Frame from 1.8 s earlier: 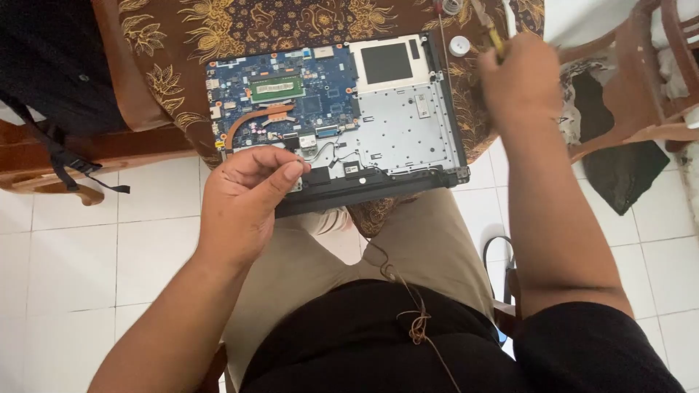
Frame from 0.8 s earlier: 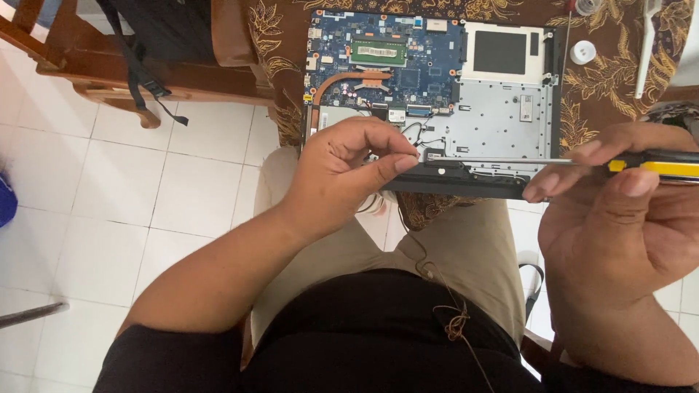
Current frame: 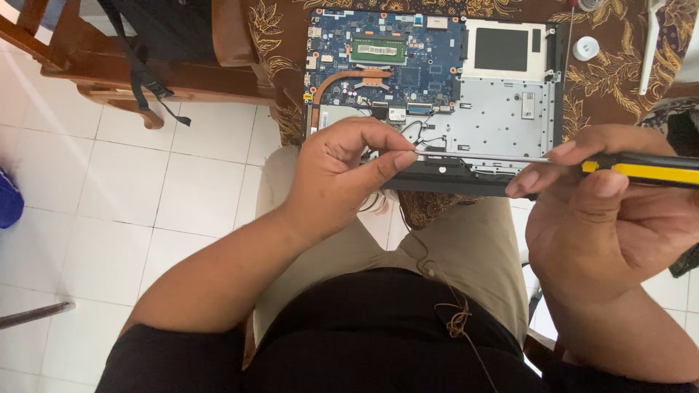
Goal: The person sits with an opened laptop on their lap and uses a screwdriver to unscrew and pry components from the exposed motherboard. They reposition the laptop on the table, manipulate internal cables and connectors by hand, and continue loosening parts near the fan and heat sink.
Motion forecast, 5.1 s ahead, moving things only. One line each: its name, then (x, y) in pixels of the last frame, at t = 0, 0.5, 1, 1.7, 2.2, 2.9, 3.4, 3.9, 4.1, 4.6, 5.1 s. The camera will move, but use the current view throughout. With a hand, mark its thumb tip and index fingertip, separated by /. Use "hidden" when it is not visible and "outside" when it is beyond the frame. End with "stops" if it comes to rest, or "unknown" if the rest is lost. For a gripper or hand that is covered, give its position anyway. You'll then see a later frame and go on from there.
yellow and black screwdriver: (584, 164) (587, 125) (490, 82) (444, 80) (433, 80) (479, 64) (490, 71) (482, 77) (478, 79) (469, 83) (466, 81)
tiny screw: (417, 153) (423, 132) (395, 121) (369, 126) (374, 133) hidden hidden hidden hidden hidden hidden
left hand: (408, 156)/(407, 152) (401, 150)/(408, 104) (367, 139)/(384, 127) (370, 139)/(380, 128) (368, 140)/(379, 129) (389, 139)/(373, 133) (380, 122)/(367, 139) (379, 123)/(372, 137) (379, 124)/(371, 137) (381, 127)/(371, 138) (374, 126)/(369, 139)
right hand: (606, 171)/(595, 163) (622, 125)/(604, 118) (499, 69)/(536, 39) (444, 71)/(479, 38) (430, 76)/(451, 21) (485, 47)/(501, 39) (502, 56)/(537, 31) (495, 62)/(532, 31) (491, 68)/(529, 30) (482, 77)/(514, 44) (475, 74)/(504, 45)

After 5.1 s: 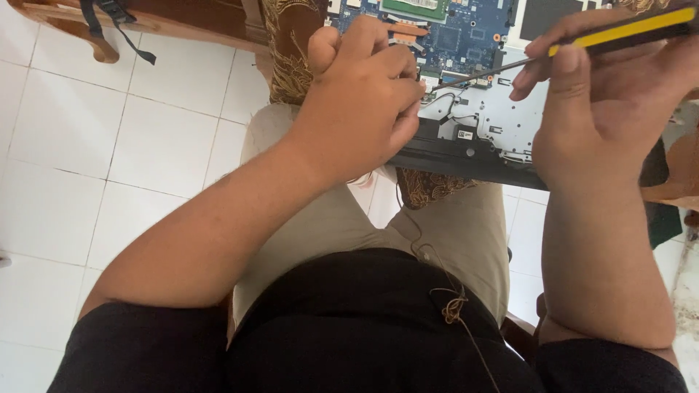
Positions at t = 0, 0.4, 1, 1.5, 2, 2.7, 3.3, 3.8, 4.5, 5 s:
yellow and black screwdriver: (555, 52) (542, 65) (532, 74) (531, 77) (519, 47) (569, 38) (559, 48) (540, 70) (530, 68) (527, 75)
left hand: (409, 95)/(400, 109) (408, 96)/(397, 110) (409, 97)/(400, 106) (408, 94)/(397, 108) (413, 94)/(402, 107) (429, 103)/(412, 101) (415, 91)/(395, 111) (414, 92)/(398, 111) (416, 99)/(403, 108) (417, 102)/(402, 104)
right hand: (568, 45)/(624, 12) (543, 61)/(613, 29) (534, 71)/(607, 35) (531, 76)/(599, 44) (501, 46)/outside (597, 26)/(574, 21) (578, 39)/(589, 8) (551, 65)/(581, 38) (534, 67)/(579, 23) (524, 75)/(590, 40)

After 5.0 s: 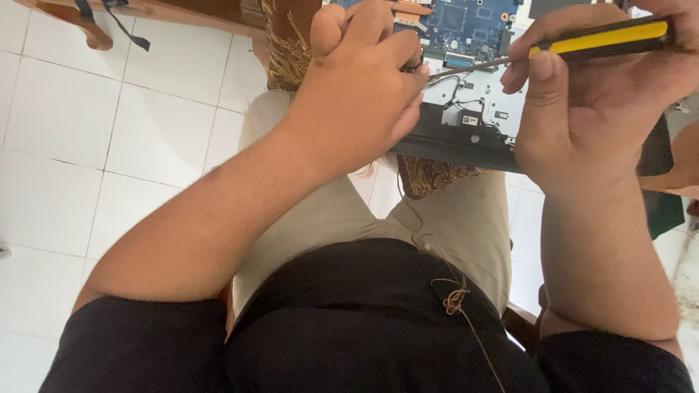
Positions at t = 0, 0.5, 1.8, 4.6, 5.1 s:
yellow and black screwdriver: (542, 52) (529, 60) outside hidden outside
left hand: (421, 85)/(405, 88) (422, 77)/(405, 90) (555, 26)/(532, 62) outside outside
right hand: (537, 53)/(614, 10) (525, 65)/(595, 28) outside unknown

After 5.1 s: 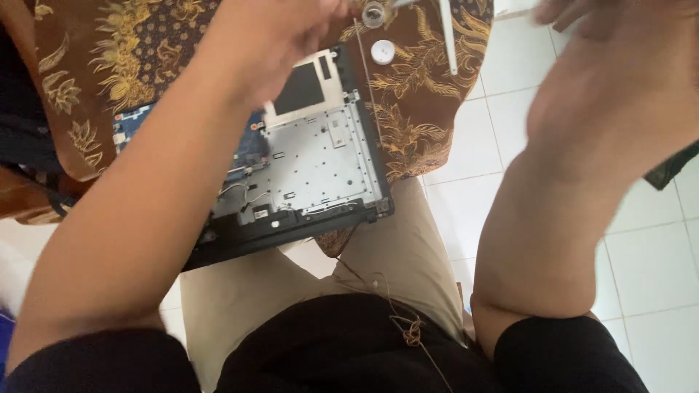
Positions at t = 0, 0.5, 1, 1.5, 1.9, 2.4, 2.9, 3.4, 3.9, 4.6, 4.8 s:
yellow and black screwdriver: (402, 3) (391, 161) (357, 167) (344, 162) (345, 130) (227, 172) (223, 159) (216, 168) stops
tiny screw: hidden hidden (191, 225) (181, 232) (265, 178) (188, 206) (190, 198) (186, 207) stops
left hand: (334, 8)/(307, 3) (200, 185)/(199, 130) (159, 229)/(162, 150) (142, 239)/(152, 155) (122, 227)/(104, 161) (192, 195)/(208, 204) (218, 199)/(202, 216) (228, 204)/(210, 211) (228, 201)/(204, 196) (220, 198)/(214, 215) (227, 203)/(201, 200)
right hand: outside/(605, 17) (444, 199)/(416, 184) (383, 172)/(374, 153) (364, 170)/(361, 144) (373, 128)/(360, 108) (207, 169)/(238, 156) (205, 156)/(233, 148) (194, 167)/(228, 162) (192, 168)/(223, 158) stops

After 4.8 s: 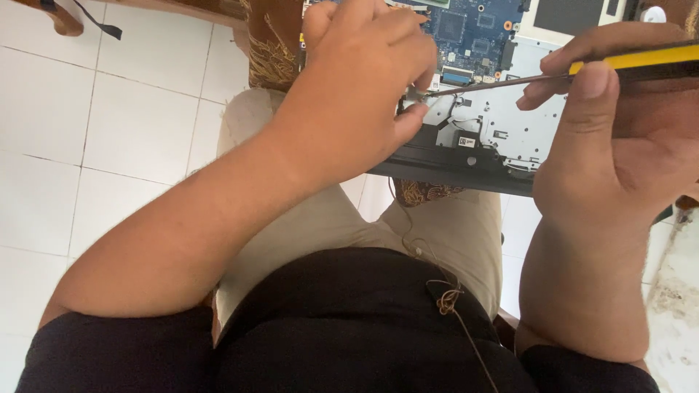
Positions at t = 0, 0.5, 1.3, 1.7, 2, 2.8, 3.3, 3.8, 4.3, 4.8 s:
yellow and black screwdriver: (576, 71) (621, 61) (621, 57) (596, 50) (599, 48) (598, 53) (617, 50) (619, 49) (613, 50) (595, 57)
tiny screw: (427, 95) (449, 86) (446, 82) (438, 83) (440, 81) (441, 84) (446, 79) (447, 80) (444, 81) (441, 89)
left hand: (422, 111)/(415, 93) (415, 90)/(401, 91) (420, 113)/(413, 119) (436, 105)/(409, 121) (426, 112)/(418, 86) (422, 103)/(406, 94) (417, 97)/(411, 85) (414, 101)/(404, 110) (427, 105)/(421, 94) (426, 105)/(419, 106)
right hand: (598, 56)/(573, 59) (666, 52)/(623, 47) (667, 50)/(616, 49) (633, 36)/(598, 39) (631, 31)/(600, 30) (635, 38)/(600, 37) (657, 46)/(609, 49) (660, 38)/(625, 31) (654, 36)/(620, 30) (646, 45)/(597, 52)

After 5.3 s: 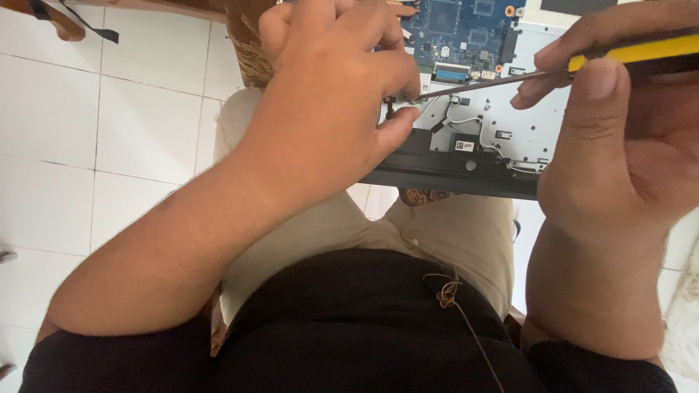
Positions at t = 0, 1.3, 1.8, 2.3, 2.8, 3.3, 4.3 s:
yellow and black screwdriver: (577, 67) (502, 45) (510, 39) (506, 27) (520, 13) (496, 49) (498, 46)
left hand: (416, 109)/(403, 108) (407, 102)/(407, 113) (410, 95)/(403, 116) (415, 96)/(399, 119) (399, 101)/(412, 111) (398, 94)/(401, 112) (400, 92)/(407, 103)
right hand: (617, 49)/(567, 60) (546, 33)/(544, 64) (506, 47)/(523, 80) (476, 16)/(506, 58) (497, 18)/(570, 3) (552, 8)/outside outside

